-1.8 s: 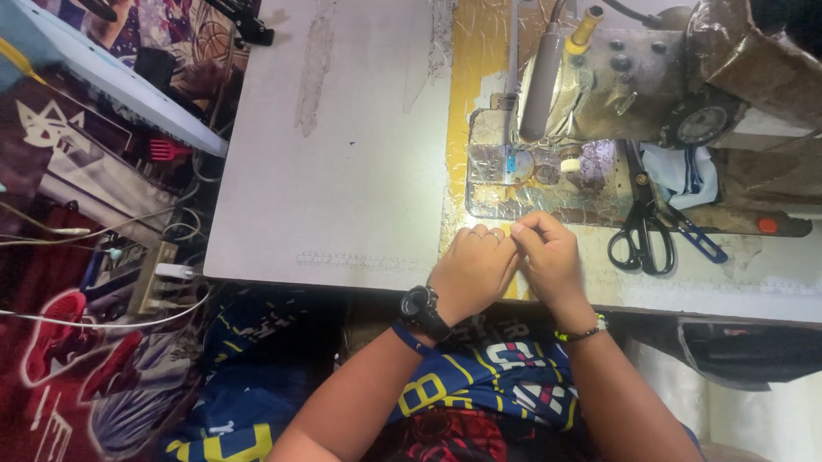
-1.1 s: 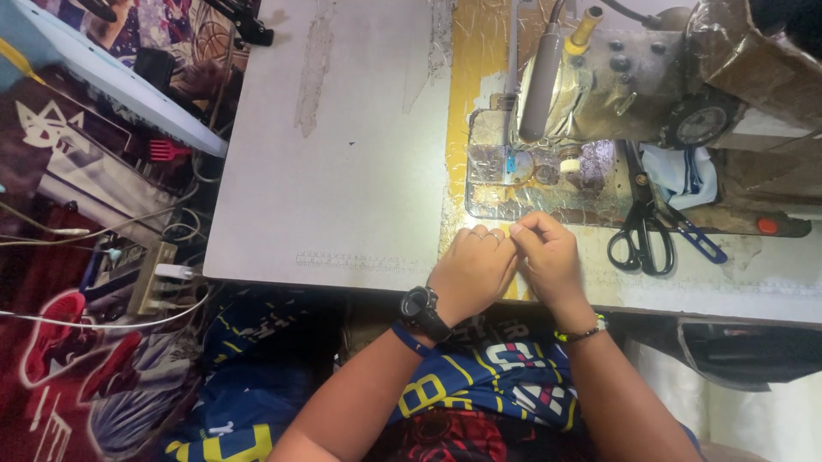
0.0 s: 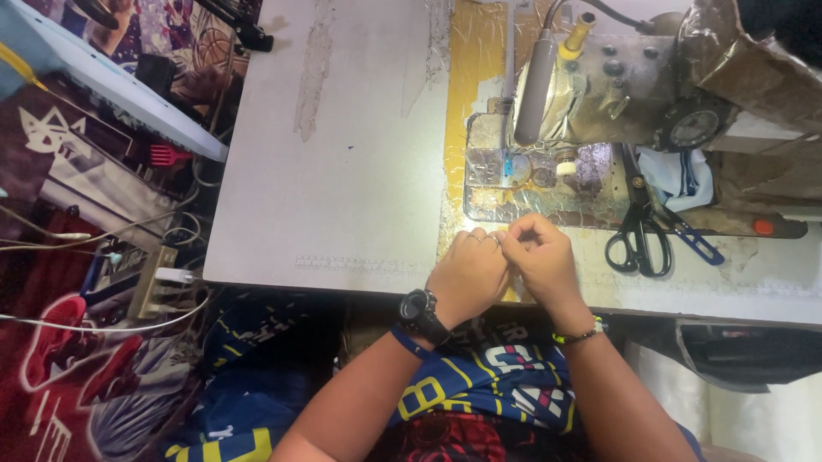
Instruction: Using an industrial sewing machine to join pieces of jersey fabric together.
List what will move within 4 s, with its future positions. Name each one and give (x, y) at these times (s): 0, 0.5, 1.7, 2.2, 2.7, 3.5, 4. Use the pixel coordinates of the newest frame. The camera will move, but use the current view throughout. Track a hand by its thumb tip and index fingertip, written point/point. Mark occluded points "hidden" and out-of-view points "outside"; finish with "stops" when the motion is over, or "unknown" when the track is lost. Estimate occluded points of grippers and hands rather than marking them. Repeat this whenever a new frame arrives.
right hand: (501, 233)/(511, 239) (501, 233)/(510, 240) (498, 232)/(508, 239) (494, 235)/(497, 230) (506, 236)/(499, 230) (508, 234)/(505, 223) (508, 233)/(505, 223)

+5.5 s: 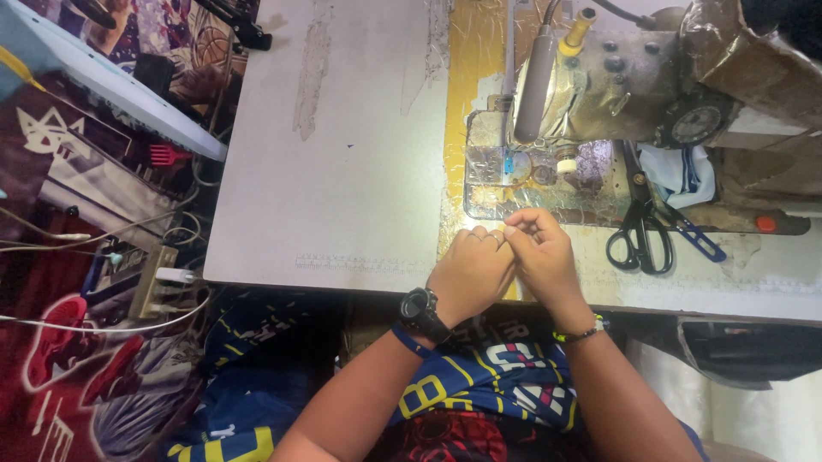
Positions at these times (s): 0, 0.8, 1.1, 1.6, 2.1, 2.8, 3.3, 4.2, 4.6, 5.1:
right hand: (510, 229)/(507, 221) (516, 240)/(507, 224) (520, 244)/(505, 223) (523, 244)/(506, 224) (521, 243)/(505, 228) (518, 243)/(502, 226) (518, 237)/(502, 227) (519, 242)/(502, 231) (517, 242)/(502, 236) (513, 239)/(502, 234)

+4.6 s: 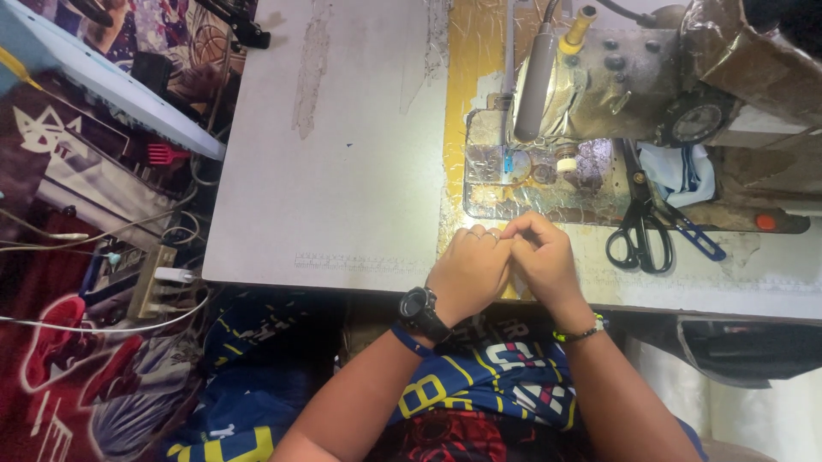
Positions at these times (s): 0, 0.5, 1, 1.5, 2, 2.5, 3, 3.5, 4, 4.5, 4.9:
right hand: (516, 241)/(501, 235) (512, 238)/(501, 234) (515, 237)/(503, 232) (514, 238)/(503, 233) (512, 238)/(502, 236) (513, 239)/(505, 240) (508, 238)/(502, 234) (503, 233)/(500, 231) stops

